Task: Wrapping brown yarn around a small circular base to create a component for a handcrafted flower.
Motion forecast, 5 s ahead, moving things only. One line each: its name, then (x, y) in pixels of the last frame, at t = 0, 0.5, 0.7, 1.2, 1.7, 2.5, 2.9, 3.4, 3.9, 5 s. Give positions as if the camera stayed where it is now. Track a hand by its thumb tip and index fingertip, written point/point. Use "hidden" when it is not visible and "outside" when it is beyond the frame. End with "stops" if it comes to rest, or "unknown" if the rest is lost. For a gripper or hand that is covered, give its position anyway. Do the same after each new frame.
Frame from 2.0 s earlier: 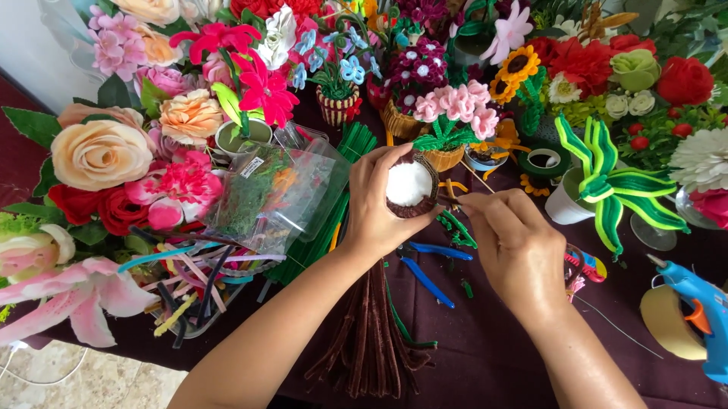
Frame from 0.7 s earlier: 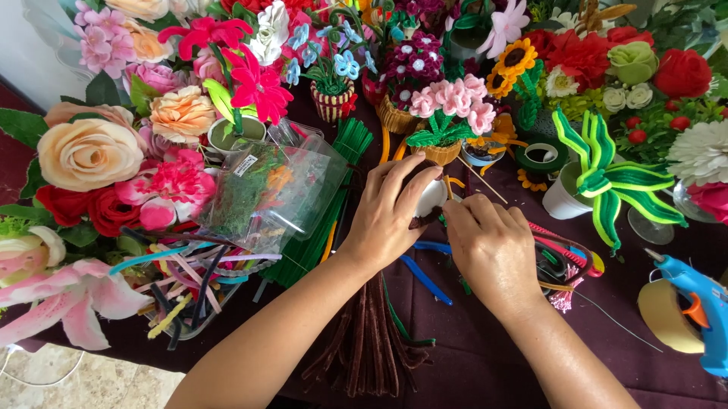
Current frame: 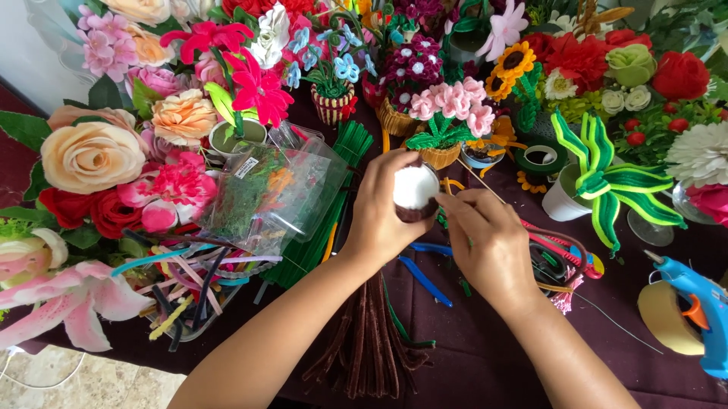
small round pot wrapped in brown pipe cleaners: (414, 192) (409, 182) (410, 180) (418, 194) (419, 199) (389, 174) (382, 178) (388, 179) (389, 179) (381, 174)
blue-handled wire cutters: (421, 266) (421, 266) (421, 266) (421, 266) (421, 266) (418, 245) (429, 219) (424, 219) (425, 223) (421, 262)
brown pipe cleaner: (438, 204) (479, 217) (483, 219) (481, 217) (479, 219) (487, 162) (473, 165) (470, 170) (477, 167) (507, 206)
left hand: (432, 213)/(417, 155) (442, 209)/(409, 150) (441, 208)/(410, 153) (409, 182)/(418, 159) (430, 206)/(425, 169) (369, 154)/(386, 152) (385, 173)/(375, 152) (400, 183)/(385, 152) (402, 184)/(387, 152) (382, 173)/(369, 143)
right hand: (453, 206)/(440, 202) (448, 200)/(440, 197) (444, 201)/(436, 197) (439, 209)/(435, 201) (434, 213)/(437, 200) (418, 262)/(425, 233) (425, 225)/(413, 217) (429, 220)/(412, 218) (425, 217)/(412, 236) (412, 231)/(416, 222)

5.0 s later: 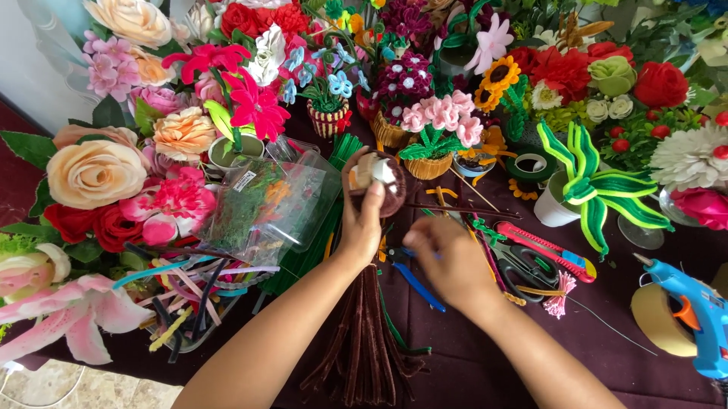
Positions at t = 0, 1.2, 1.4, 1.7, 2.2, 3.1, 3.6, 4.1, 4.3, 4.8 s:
small round pot wrapped in brown pipe cleaners: (375, 184) (407, 198) (408, 199) (409, 200) (383, 184) (392, 186) (415, 207) (407, 192) (400, 192) (409, 202)
brown pipe cleaner: (466, 209) (466, 209) (466, 209) (466, 209) (466, 209) (443, 187) (443, 195) (437, 203) (551, 243) (531, 253)
left hand: (376, 183)/(363, 154) (429, 225)/(407, 172) (431, 226)/(408, 172) (433, 226)/(410, 170) (383, 181)/(375, 151) (393, 186)/(383, 152) (417, 193)/(425, 179) (436, 216)/(399, 157) (430, 217)/(393, 157) (418, 222)/(415, 169)
right hand: (407, 238)/(411, 230) (421, 216)/(420, 212) (425, 216)/(427, 211) (426, 218)/(428, 211) (448, 204)/(441, 189) (462, 194)/(454, 188) (453, 199)/(453, 199) (456, 201)/(448, 181) (453, 208)/(443, 199) (443, 217)/(438, 216)

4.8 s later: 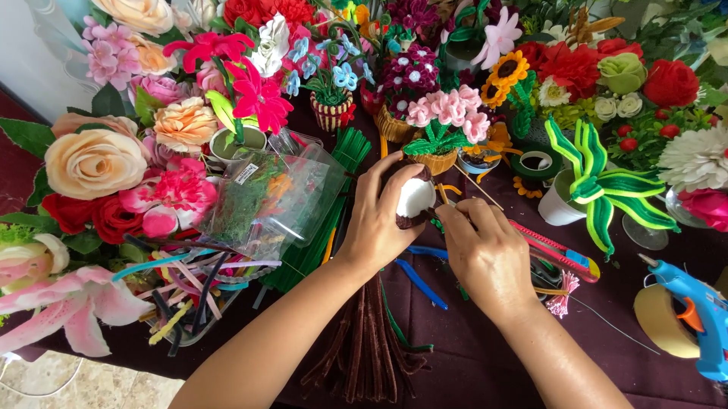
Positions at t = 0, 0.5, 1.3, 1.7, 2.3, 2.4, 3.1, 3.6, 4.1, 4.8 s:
small round pot wrapped in brown pipe cleaners: (414, 198) (417, 201) (405, 184) (411, 190) (416, 198) (415, 201) (390, 182) (379, 180) (387, 183) (387, 184)
blue-handled wire cutters: (419, 267) (419, 267) (419, 267) (419, 267) (419, 267) (419, 267) (419, 267) (430, 225) stops
brown pipe cleaner: (544, 252) (545, 265) (471, 216) (464, 216) (461, 218) (460, 220) (463, 196) (459, 162) (470, 172) (467, 182)
left hand: (422, 218)/(421, 165) (422, 219)/(429, 170) (436, 214)/(404, 157) (430, 205)/(409, 164) (419, 197)/(421, 168) (426, 210)/(425, 174) (389, 173)/(393, 164) (387, 172)/(375, 155) (401, 186)/(381, 160) (404, 186)/(383, 162)
right hand: (448, 214)/(443, 213) (442, 218)/(440, 217) (443, 205)/(435, 199) (434, 210)/(433, 202) (432, 217)/(431, 210) (428, 219)/(429, 213) (412, 288)/(420, 245) (433, 228)/(423, 220) (427, 227)/(415, 221) (428, 225)/(414, 239)

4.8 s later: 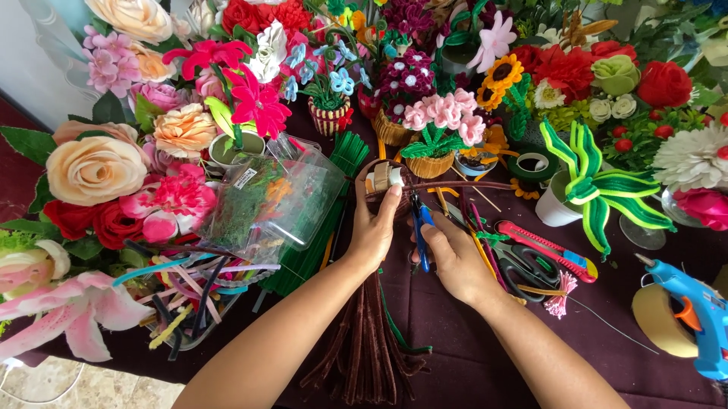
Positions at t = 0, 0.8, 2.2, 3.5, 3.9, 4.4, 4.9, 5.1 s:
small round pot wrapped in brown pipe cleaners: (384, 187) (374, 187) (408, 196) (407, 195) (387, 182) (384, 180) (406, 198) (407, 199)
blue-handled wire cutters: (422, 229) (418, 225) (414, 266) stops
brown pipe cleaner: (464, 184) (438, 197) hidden hidden hidden (436, 213) (431, 209) (427, 213)
left hand: (402, 189)/(381, 165) (383, 183)/(365, 165) (428, 221)/(404, 169) (425, 213)/(408, 168) (362, 167)/(373, 148) (372, 175)/(370, 142) (432, 218)/(407, 161) (421, 220)/(413, 165)
right hand: (425, 227)/(412, 242) (413, 232)/(418, 221) (433, 209)/(428, 211) (429, 214)/(426, 216) (410, 236)/(409, 236) (444, 222)/(435, 222) (442, 208)/(439, 210) (440, 214)/(436, 217)

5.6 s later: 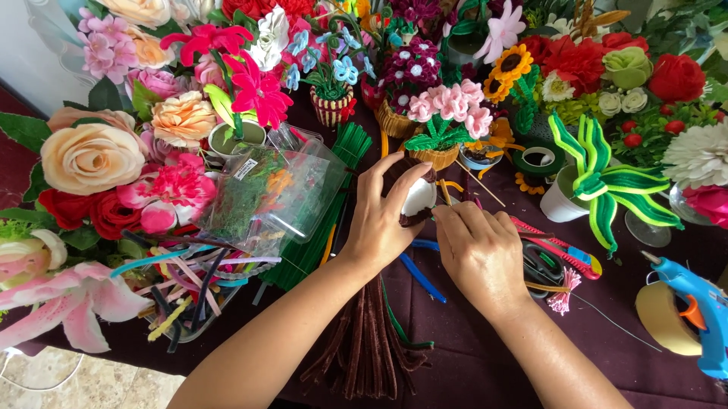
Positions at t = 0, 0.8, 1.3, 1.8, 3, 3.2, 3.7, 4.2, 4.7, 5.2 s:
small round pot wrapped in brown pipe cleaners: (415, 197) (414, 197) (407, 185) (410, 183) (397, 183) (388, 179) (381, 179) (388, 182) (389, 180) (372, 177)
blue-handled wire cutters: (417, 262) (417, 262) (417, 262) (417, 262) (417, 262) (414, 256) (429, 220) (425, 223) (429, 229) (417, 237)
brown pipe cleaner: (431, 214) (427, 214) (448, 208) (444, 207) (443, 181) (440, 171) (428, 169) (440, 177) (440, 178) (418, 205)
left hand: (421, 216)/(430, 164) (424, 216)/(424, 162) (436, 211)/(406, 155) (439, 214)/(411, 158) (398, 169)/(408, 166) (389, 162)/(394, 153) (385, 171)/(362, 156) (403, 182)/(381, 156) (404, 181)/(384, 154) (377, 174)/(357, 156)
right hand: (439, 215)/(440, 216) (438, 215)/(436, 216) (445, 206)/(432, 200) (441, 205)/(435, 202) (417, 302)/(423, 243) (419, 284)/(423, 237) (424, 235)/(408, 222) (420, 220)/(407, 226) (424, 217)/(410, 236) (407, 249)/(428, 231)

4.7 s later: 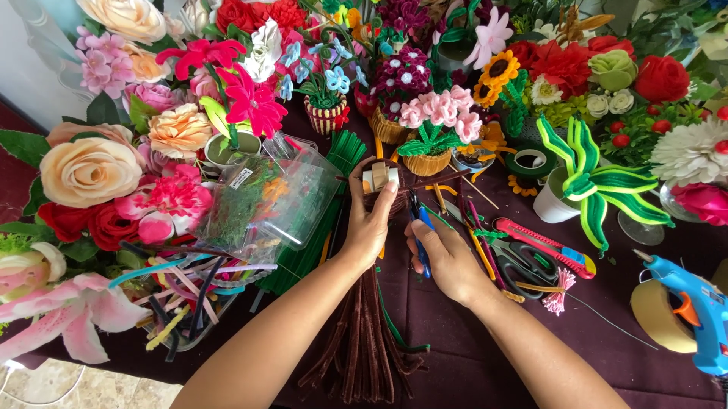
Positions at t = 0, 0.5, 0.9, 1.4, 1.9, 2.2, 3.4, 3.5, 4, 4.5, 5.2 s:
small round pot wrapped in brown pipe cleaners: (382, 185) (366, 183) (381, 185) (406, 195) (405, 197) (407, 198) (381, 181) (380, 181) (384, 180) (403, 196) (407, 199)
blue-handled wire cutters: (421, 232) (410, 241) (412, 267) stops
brown pipe cleaner: (432, 182) (411, 209) hidden hidden hidden hidden hidden hidden (445, 186) (428, 207) (422, 213)
left hand: (396, 185)/(376, 159) (370, 180)/(350, 162) (397, 190)/(375, 157) (423, 212)/(402, 166) (426, 215)/(401, 170) (430, 216)/(402, 171) (377, 174)/(363, 154) (375, 173)/(364, 153) (397, 179)/(372, 146) (431, 215)/(404, 157) (415, 220)/(413, 165)
right hand: (417, 221)/(404, 239) (402, 252)/(422, 234) (420, 220)/(416, 215) (428, 210)/(422, 211) (423, 207)/(421, 207) (422, 210)/(427, 209) (403, 225)/(400, 215) (404, 225)/(407, 222) (450, 203)/(446, 189) (442, 208)/(442, 218) (437, 216)/(436, 217)

